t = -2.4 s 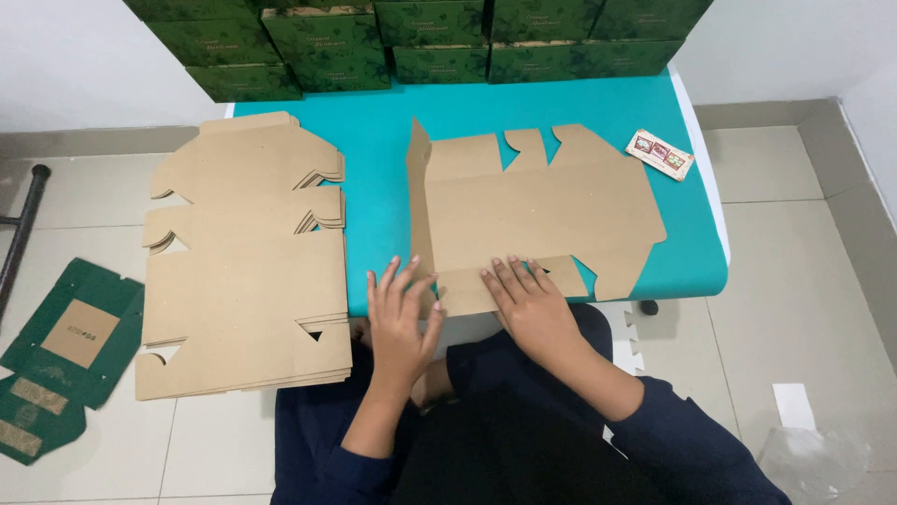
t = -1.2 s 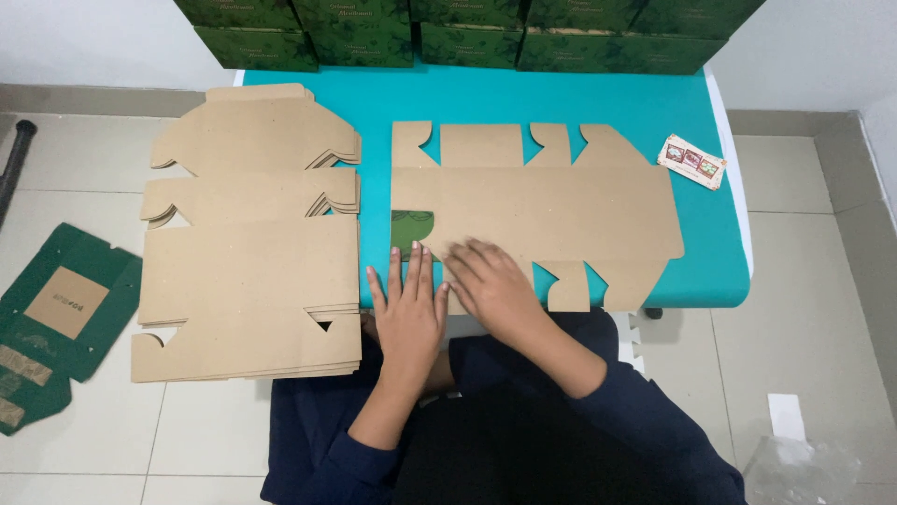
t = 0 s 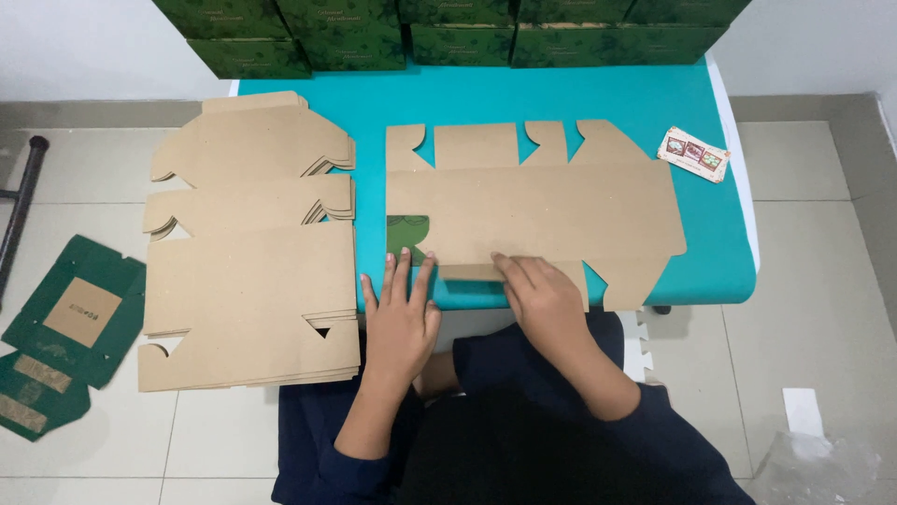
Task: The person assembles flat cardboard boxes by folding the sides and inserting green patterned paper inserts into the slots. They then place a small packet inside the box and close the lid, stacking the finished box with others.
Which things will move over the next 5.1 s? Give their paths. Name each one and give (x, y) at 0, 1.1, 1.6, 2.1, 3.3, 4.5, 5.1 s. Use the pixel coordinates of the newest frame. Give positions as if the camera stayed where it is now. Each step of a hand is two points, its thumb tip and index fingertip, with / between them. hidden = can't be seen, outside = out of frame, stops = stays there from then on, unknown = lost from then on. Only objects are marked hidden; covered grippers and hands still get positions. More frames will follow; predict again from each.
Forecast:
left hand: (431, 303)/(434, 256) (453, 301)/(454, 258) (453, 301)/(453, 258) (545, 324)/(529, 260) (554, 334)/(534, 263) (592, 351)/(575, 277) (585, 339)/(572, 280)
right hand: (506, 282)/(495, 257) (515, 273)/(510, 261) (525, 304)/(538, 259) (577, 287)/(559, 252) (571, 284)/(564, 263) (585, 283)/(588, 276) (586, 286)/(580, 277)

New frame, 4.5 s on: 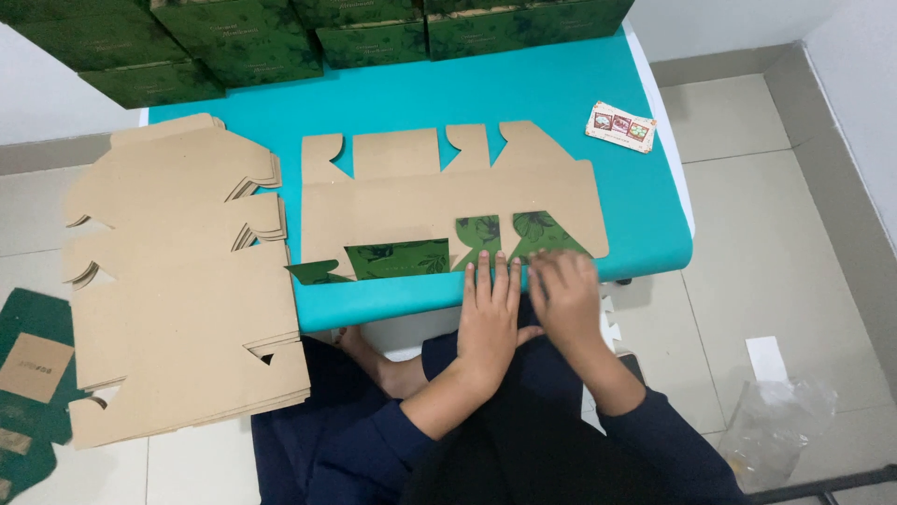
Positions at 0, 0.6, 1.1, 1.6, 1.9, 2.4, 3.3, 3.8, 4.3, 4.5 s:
green and brown folding cardboard box: (451, 205) (452, 206) (450, 207) (467, 202) (508, 224) (480, 184) (476, 185) (452, 224) (456, 242) (455, 232)
left hand: (545, 334)/(517, 264) (538, 323)/(515, 267) (540, 320)/(518, 262) (495, 326)/(482, 288) (416, 304)/(436, 277) (437, 321)/(446, 309) (436, 306)/(441, 297) (334, 322)/(310, 292) (358, 313)/(312, 281) (385, 318)/(318, 283)
right hand: (526, 269)/(527, 261) (527, 272)/(521, 263) (560, 271)/(558, 265) (589, 289)/(572, 276) (511, 365)/(503, 350) (498, 314)/(480, 302) (476, 306)/(459, 283) (478, 339)/(467, 317) (384, 286)/(380, 275) (378, 271)/(360, 229)

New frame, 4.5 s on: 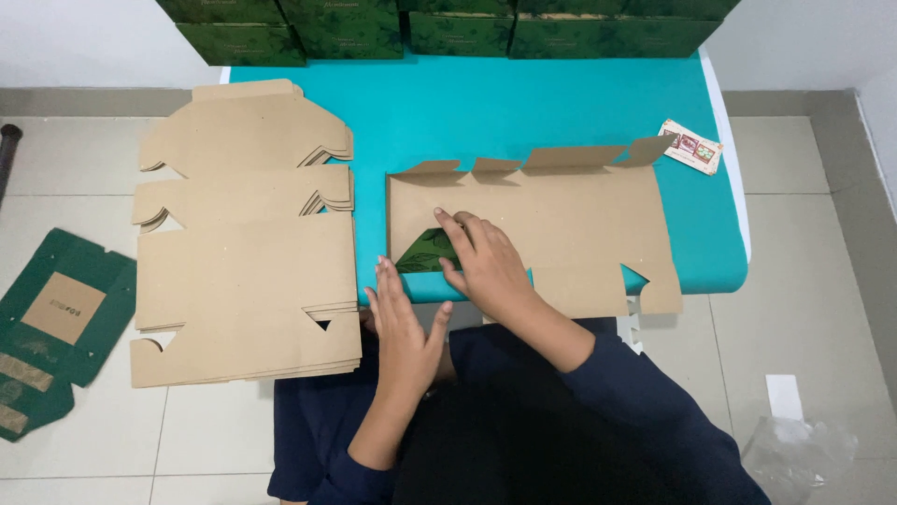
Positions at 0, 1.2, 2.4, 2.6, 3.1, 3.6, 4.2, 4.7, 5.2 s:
left hand: (449, 302)/(389, 259) (455, 302)/(424, 264) (515, 315)/(491, 269) (521, 319)/(515, 263) (524, 314)/(526, 268) (531, 313)/(535, 267) (524, 317)/(532, 266) (523, 319)/(530, 261) (527, 319)/(528, 259)
right hand: (443, 255)/(438, 212) (479, 293)/(466, 270) (523, 281)/(517, 264) (519, 317)/(522, 268) (591, 286)/(602, 240) (579, 274)/(570, 260) (615, 317)/(625, 264) (648, 253)/(673, 228) (671, 268)/(668, 261)

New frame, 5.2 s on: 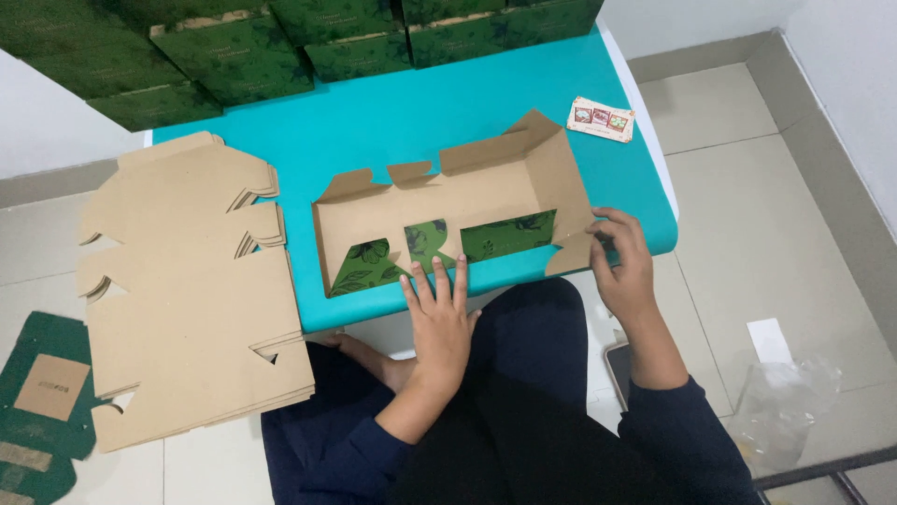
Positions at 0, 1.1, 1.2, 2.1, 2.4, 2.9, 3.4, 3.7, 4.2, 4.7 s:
green and brown folding cardboard box: (451, 215) (440, 212) (441, 212) (448, 205) (449, 201) (447, 195) (450, 188) (461, 211) (450, 190) (459, 186)
left hand: (478, 314)/(461, 257) (503, 248)/(500, 234) (504, 247)/(502, 236) (473, 250)/(471, 246) (487, 237)/(482, 234) (486, 242)/(481, 244) (432, 244)/(434, 244) (445, 267)/(424, 240) (409, 257)/(403, 248) (420, 252)/(413, 243)
right hand: (595, 240)/(589, 234) (518, 242)/(507, 227) (520, 242)/(506, 226) (525, 231)/(518, 228) (524, 231)/(524, 235) (514, 235)/(509, 238) (571, 191)/(554, 172) (505, 252)/(502, 234) (503, 224)/(493, 219) (458, 231)/(442, 226)

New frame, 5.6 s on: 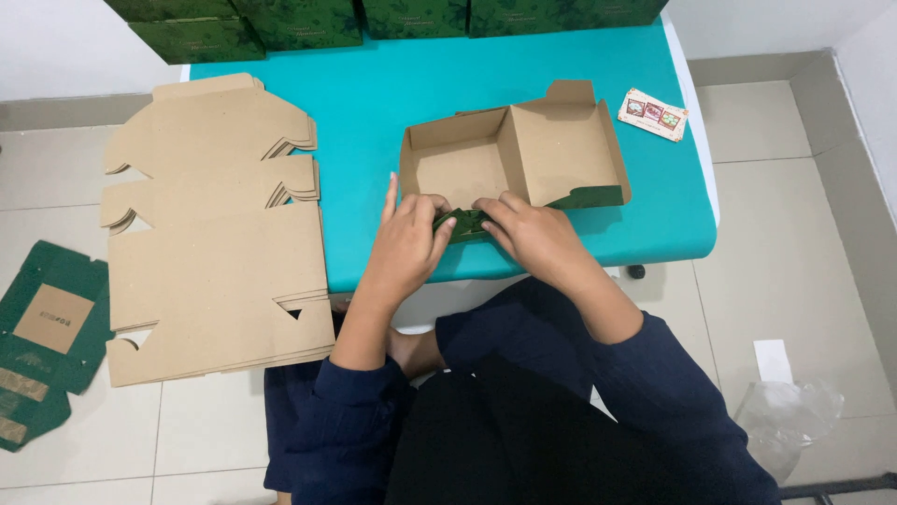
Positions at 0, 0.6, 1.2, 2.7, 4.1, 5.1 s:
green and brown folding cardboard box: (510, 161) (510, 162) (511, 159) (493, 168) (468, 177) (474, 165)
small white packet with red pictures: (653, 115) (653, 115) (653, 115) (653, 115) (654, 109) (469, 226)
left hand: (458, 219)/(447, 211) (467, 223)/(459, 225) (471, 216)/(461, 223) (383, 181)/(376, 160) (422, 222)/(402, 167) (433, 212)/(414, 163)
right hand: (485, 223)/(477, 205) (489, 221)/(484, 221) (492, 221)/(490, 225) (538, 216)/(531, 224) (671, 129)/(664, 136) (560, 53)/(553, 48)

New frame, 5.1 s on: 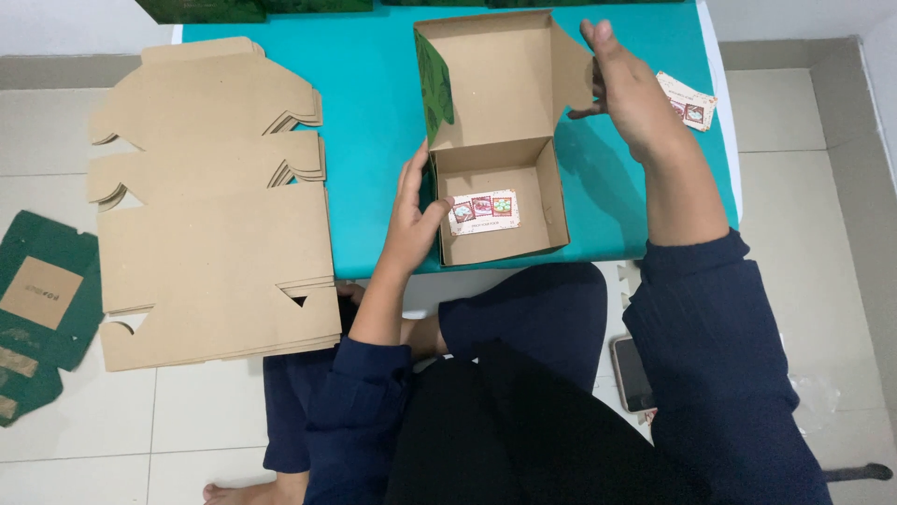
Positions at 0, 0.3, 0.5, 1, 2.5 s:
green and brown folding cardboard box: (492, 149) (496, 147) (501, 158) (506, 178) (504, 198)
left hand: (445, 196)/(426, 143) (464, 191)/(389, 119) (453, 154)/(405, 98) (433, 184)/(419, 124) (428, 218)/(427, 161)
right hand: (601, 28)/(585, 22) (595, 111)/(574, 91) (586, 136)/(582, 129) (582, 163)/(596, 124) (569, 213)/(567, 155)

